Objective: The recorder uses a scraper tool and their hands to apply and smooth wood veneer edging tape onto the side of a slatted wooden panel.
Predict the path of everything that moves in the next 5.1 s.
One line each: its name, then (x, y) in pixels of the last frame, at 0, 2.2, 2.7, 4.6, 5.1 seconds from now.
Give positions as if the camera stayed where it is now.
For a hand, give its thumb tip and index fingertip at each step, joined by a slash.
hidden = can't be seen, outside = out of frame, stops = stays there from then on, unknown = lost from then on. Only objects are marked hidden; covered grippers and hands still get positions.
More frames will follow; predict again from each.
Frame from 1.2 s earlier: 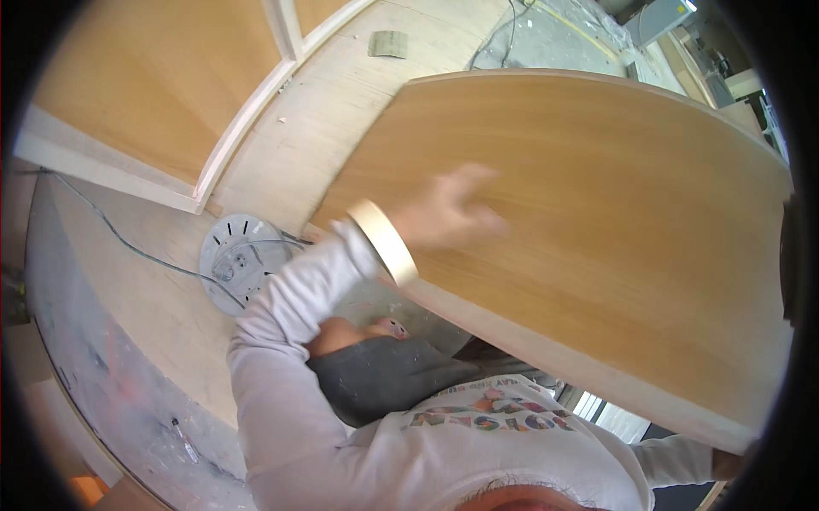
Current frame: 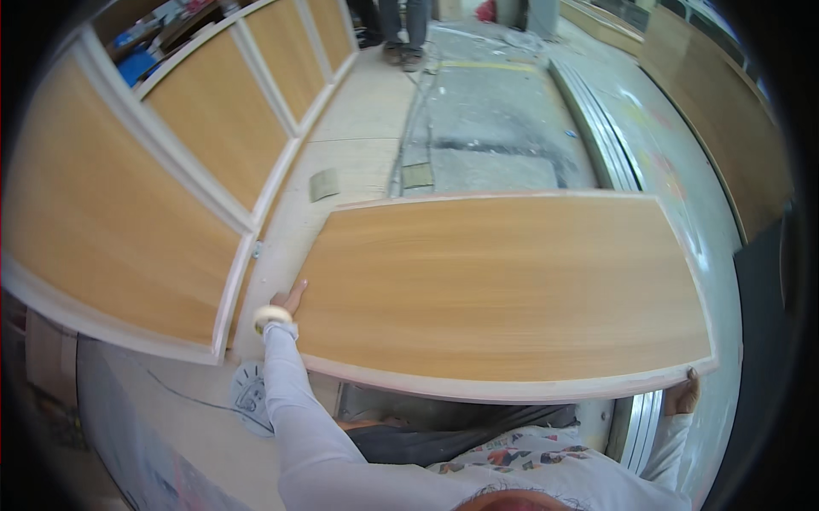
slatted wooden panel: (505, 291) (472, 266) (499, 275) (275, 243) (264, 258)
roll of cream tape: (273, 318) (215, 317) (270, 300) (264, 382) (244, 366)
left hand: (302, 275)/(285, 284) (246, 241)/(228, 274) (300, 257)/(284, 278) (278, 320)/(239, 305) (254, 309)/(217, 299)
right hand: (692, 369)/(688, 348) (671, 303)/(663, 310) (712, 338)/(704, 332) unknown

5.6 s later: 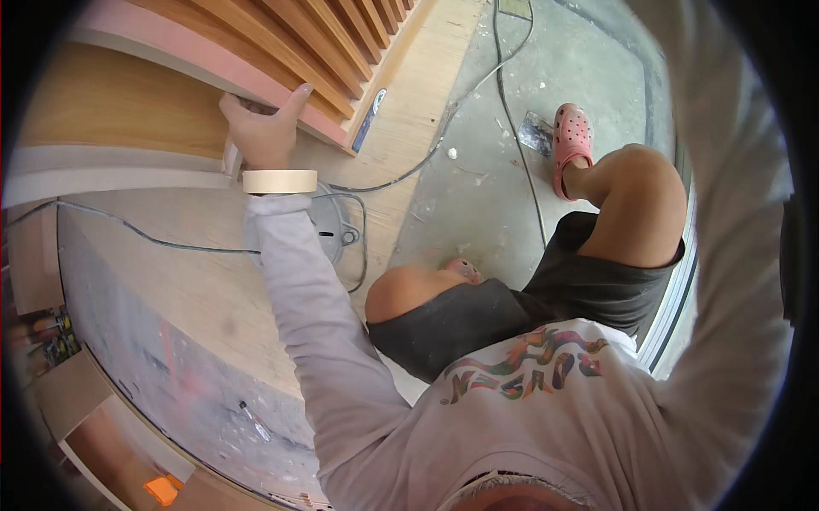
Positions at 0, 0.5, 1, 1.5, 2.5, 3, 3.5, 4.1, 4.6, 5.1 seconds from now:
slatted wooden panel: (275, 51) (230, 50) (252, 16) stops
putty-stained metal scraper: (536, 134) (522, 137) (464, 76) (431, 33) (457, 1) (426, 10) (422, 16) (446, 45) (444, 50) outside
roll of cream tape: (280, 181) (297, 246) (321, 169) (618, 117) (393, 37) (419, 82) (351, 119) (352, 110) (350, 119) (377, 81)
left hand: (289, 97)/(237, 90) (296, 159)/(265, 147) unknown
right hand: outside (529, 158)/(530, 120) (464, 78)/(459, 68) (419, 29)/(420, 31) (444, 3)/(440, 2) (421, 10)/(424, 6) (415, 16)/(426, 15) (425, 15)/(426, 8) (447, 49)/(446, 28) outside

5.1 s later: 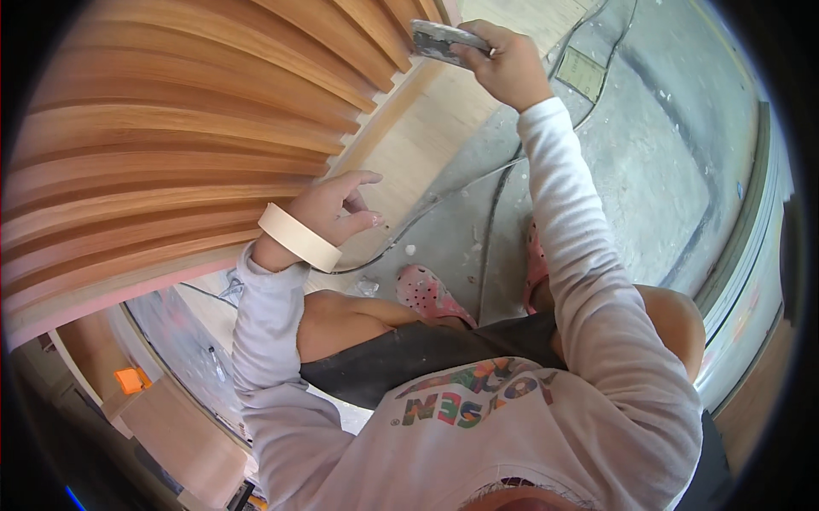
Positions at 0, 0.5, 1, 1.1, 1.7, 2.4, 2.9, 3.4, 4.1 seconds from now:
putty-stained metal scraper: (444, 43) (453, 29) (407, 155) (396, 153) (413, 157) stops
roll of cream tape: (299, 238) (287, 258) (313, 214) (315, 207) (287, 282) (284, 176) (250, 174) (306, 149) (300, 161)
left hand: (376, 218)/(375, 181) (358, 232)/(360, 190) (348, 195)/(361, 172) (340, 187)/(348, 166) (307, 282)/(305, 282) (287, 214)/(237, 173) (290, 182)/(258, 155) (320, 161)/(270, 124) (299, 139)/(291, 131)
right hand: (456, 45)/(459, 27) (472, 29)/(468, 23) (390, 113)/(392, 83) (366, 131)/(367, 103) (296, 269)/(275, 241) (316, 137)/(280, 118) (279, 131)/(264, 126) (319, 104)/(309, 97) (323, 104)/(312, 82)

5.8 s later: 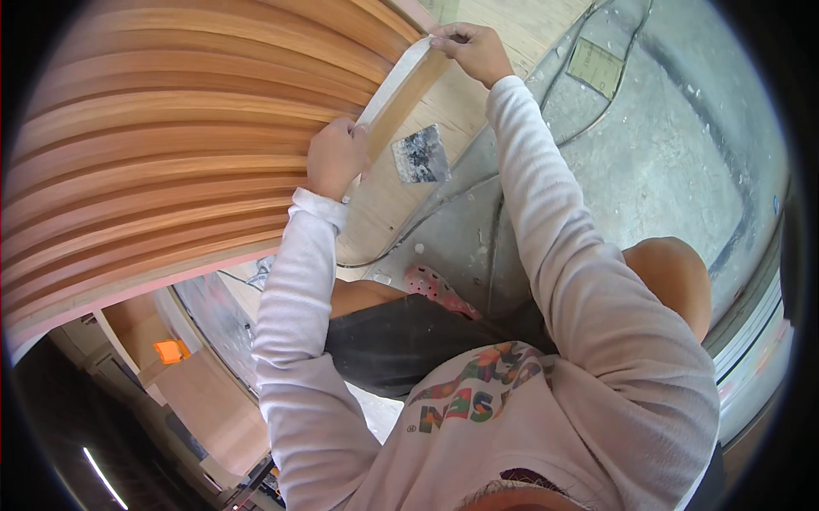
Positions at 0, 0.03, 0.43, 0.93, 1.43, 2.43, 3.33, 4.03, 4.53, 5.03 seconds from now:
roll of cream tape: (354, 179) (354, 179) (361, 175) (389, 142) (391, 186) (314, 210) (347, 186) (346, 191) (337, 213) (342, 209)
left hand: (365, 123)/(362, 137) (365, 123)/(362, 137) (364, 118)/(356, 126) (365, 138)/(360, 135) (379, 157)/(370, 157) (321, 206)/(321, 183) (344, 152)/(347, 167) (345, 150)/(348, 169) (348, 159)/(349, 176) (351, 163)/(352, 179)
right hand: (433, 39)/(433, 30) (431, 39)/(432, 31) (431, 37)/(436, 32) (420, 47)/(422, 42) (433, 46)/(433, 42) (380, 26)/(376, 30) (440, 35)/(444, 27) (427, 55)/(433, 35) (432, 36)/(437, 31) (433, 37)/(436, 35)

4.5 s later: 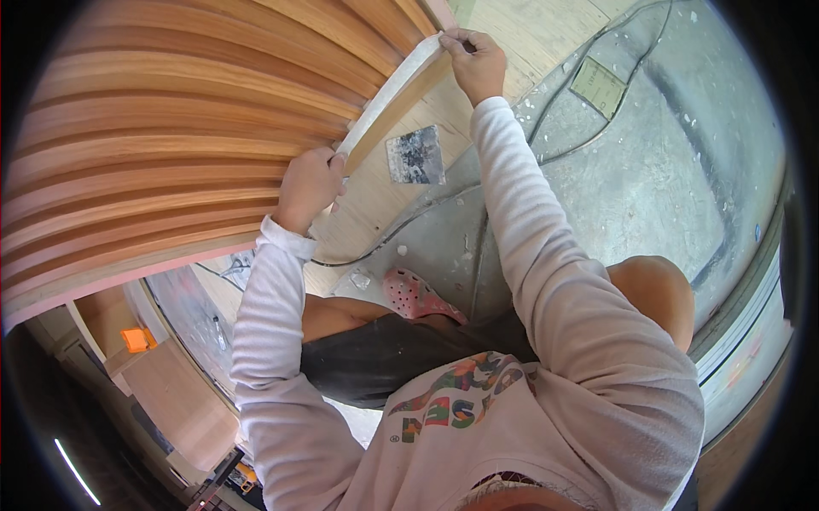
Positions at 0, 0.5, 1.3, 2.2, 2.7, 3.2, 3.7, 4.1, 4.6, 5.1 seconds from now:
putty-stained metal scraper: (416, 156) (416, 156) (416, 156) (404, 160) (411, 141) (495, 62) (458, 37) (451, 34) (452, 38) (468, 36)
roll of cream tape: (325, 208) (331, 205) (329, 200) (331, 191) (332, 192) (332, 187) (330, 189) (340, 190) stops
left hand: (343, 152)/(341, 170) (346, 156)/(344, 173) (342, 151)/(341, 165) (339, 149)/(339, 160) (342, 149)/(342, 159) (344, 145)/(343, 154) (338, 146)/(339, 159) (348, 150)/(347, 156) stops
right hand: (445, 36)/(450, 31) (445, 37)/(449, 35) (445, 36)/(452, 36) (418, 135)/(428, 104) (445, 155)/(424, 144) (496, 60)/(510, 54) (465, 36)/(484, 30) (458, 30)/(471, 21) (455, 32)/(464, 25) (467, 27)/(476, 24)

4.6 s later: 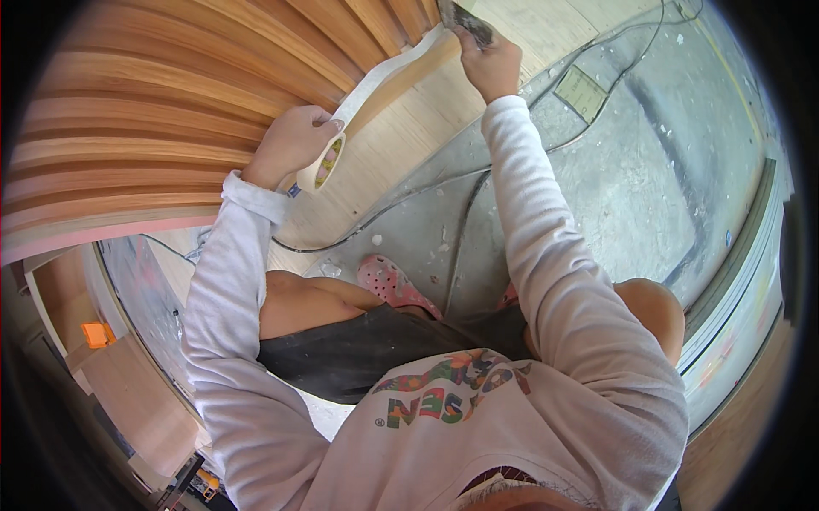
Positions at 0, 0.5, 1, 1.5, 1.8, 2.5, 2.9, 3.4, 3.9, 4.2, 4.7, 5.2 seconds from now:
putty-stained metal scraper: (466, 22) (483, 20) (550, 119) stops
right hand: (459, 24)/(468, 20) (471, 21)/(479, 20) (442, 88)/(459, 56) (456, 68)/(449, 62) (468, 50)/(464, 47) (448, 26)/(455, 25) stops

